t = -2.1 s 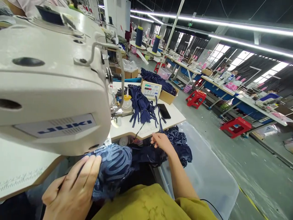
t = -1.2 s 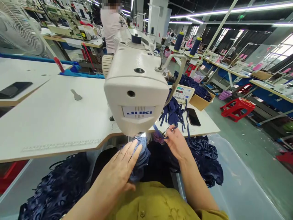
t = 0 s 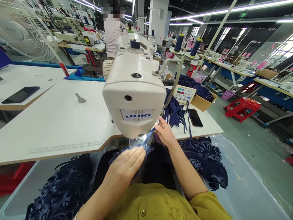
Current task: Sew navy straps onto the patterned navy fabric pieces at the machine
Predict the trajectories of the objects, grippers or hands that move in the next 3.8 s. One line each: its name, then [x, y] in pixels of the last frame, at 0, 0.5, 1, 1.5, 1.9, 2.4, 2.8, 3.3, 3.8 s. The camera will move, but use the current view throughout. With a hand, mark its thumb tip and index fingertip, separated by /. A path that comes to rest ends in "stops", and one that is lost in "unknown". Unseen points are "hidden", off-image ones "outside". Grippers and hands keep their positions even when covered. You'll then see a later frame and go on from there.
patterned navy fabric piece: [140, 153] [142, 149] [141, 149] [145, 152] [147, 152] [147, 151] [147, 151] [144, 154] [146, 155]
left hand: [135, 161]/[146, 154] [136, 167]/[147, 159] [137, 164]/[147, 154] [139, 160]/[147, 152] [144, 155]/[145, 145] [145, 153]/[145, 144] [144, 153]/[146, 145] [145, 153]/[142, 144] [145, 154]/[144, 145]
right hand: [155, 125]/[155, 121] [144, 137]/[147, 137] [144, 138]/[148, 139] [147, 135]/[147, 136] [143, 133]/[141, 134] [142, 132]/[138, 133] [141, 130]/[136, 124] [141, 132]/[135, 130] [143, 131]/[139, 134]

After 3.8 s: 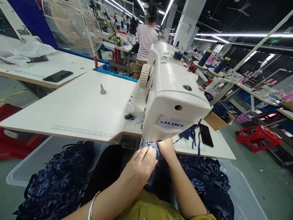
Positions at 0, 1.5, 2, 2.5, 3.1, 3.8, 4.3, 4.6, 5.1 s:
patterned navy fabric piece: [156, 160] [145, 160] [132, 158] [139, 170] [149, 186] [146, 180] [150, 184] [150, 186] [154, 187]
navy strap: hidden hidden [163, 139] [171, 161] [154, 164] [148, 168] [151, 171] [150, 172] [155, 172]
left hand: [155, 160]/[156, 150] [133, 160]/[131, 158] unknown
right hand: [156, 135]/[151, 137] [153, 131]/[151, 130] [180, 133]/[175, 136] [203, 146]/[200, 145] [154, 166]/[153, 163] [152, 174]/[149, 173] [154, 172]/[149, 171] [154, 172]/[150, 174] [160, 167]/[156, 160]

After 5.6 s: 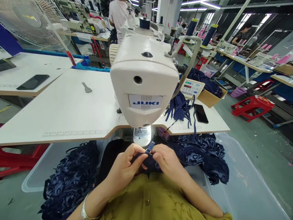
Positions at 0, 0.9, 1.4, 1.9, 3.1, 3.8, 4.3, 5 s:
patterned navy fabric piece: [150, 165] [149, 167] [148, 167] [147, 168] [150, 146] [152, 152] [149, 160] [147, 163]
navy strap: [151, 147] [164, 156] [164, 155] [165, 157] [149, 132] [154, 131] [160, 146] [165, 159]
left hand: [145, 156]/[144, 156] [146, 158]/[150, 151] [144, 159]/[147, 158] [144, 158]/[146, 162] [141, 149]/[147, 142] [145, 149]/[147, 144] [144, 148]/[147, 147] [141, 151]/[145, 148]
right hand: [155, 152]/[148, 154] [154, 156]/[151, 159] [151, 158]/[152, 159] [150, 158]/[151, 161] [150, 127]/[152, 129] [150, 138]/[152, 142] [151, 148]/[149, 149] [151, 153]/[149, 154]

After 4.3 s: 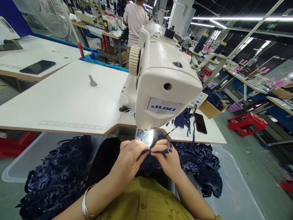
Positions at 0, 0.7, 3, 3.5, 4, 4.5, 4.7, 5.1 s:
patterned navy fabric piece: [150, 164] [148, 167] [148, 143] [146, 153] [165, 162] [149, 167] [151, 166] [149, 164]
navy strap: [163, 151] [167, 165] hidden hidden hidden hidden hidden hidden
left hand: [147, 151]/[149, 150] [144, 153]/[148, 150] [143, 149]/[148, 139] [146, 148]/[151, 140] [140, 166]/[142, 168] [139, 157]/[141, 157] [141, 159]/[140, 164] [145, 159]/[145, 160]
right hand: [153, 152]/[152, 152] [152, 157]/[151, 158] [153, 126]/[152, 126] unknown

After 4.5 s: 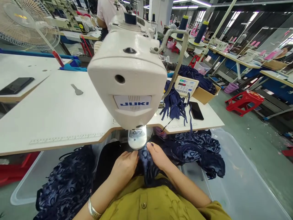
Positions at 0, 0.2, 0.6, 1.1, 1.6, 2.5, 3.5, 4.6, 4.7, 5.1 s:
patterned navy fabric piece: [147, 165] [150, 163] [148, 161] [145, 174] [142, 152] [145, 149] stops
left hand: [136, 157]/[139, 157] [138, 159]/[139, 163] [143, 157]/[144, 158] [141, 168]/[140, 166] [134, 151]/[144, 143] [131, 145]/[139, 135] [130, 146]/[137, 135] [131, 148]/[140, 138] [132, 147]/[140, 137] [134, 147]/[141, 136]
right hand: [147, 144]/[147, 153] [145, 147]/[148, 154] [146, 143]/[143, 149] [142, 164]/[138, 162] [148, 137]/[145, 135] [147, 128]/[149, 129] [145, 128]/[146, 130] [146, 128]/[146, 128] stops

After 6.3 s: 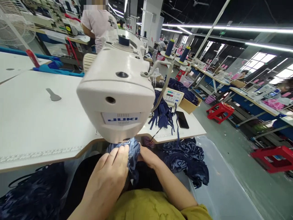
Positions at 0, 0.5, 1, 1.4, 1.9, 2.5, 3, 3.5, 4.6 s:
patterned navy fabric piece: [132, 158] [146, 193] [129, 180] [129, 172] [121, 171] [123, 170] [124, 168] [124, 168] [130, 163]
navy strap: hidden hidden [158, 119] [154, 130] [145, 139] [145, 137] [153, 137] [152, 136] hidden
left hand: [122, 164]/[128, 148] [146, 180]/[145, 163] [124, 167]/[128, 163] [121, 160]/[128, 151] [120, 166]/[126, 155] [119, 164]/[129, 156] [118, 163]/[128, 156] [119, 164]/[131, 157] [126, 157]/[130, 149]
right hand: [137, 142]/[133, 153] [138, 175]/[142, 180] [157, 119]/[158, 124] [151, 133]/[149, 133] [135, 145]/[133, 137] [136, 148]/[136, 146] [131, 146]/[134, 144] [131, 146]/[134, 145] [129, 134]/[125, 133]

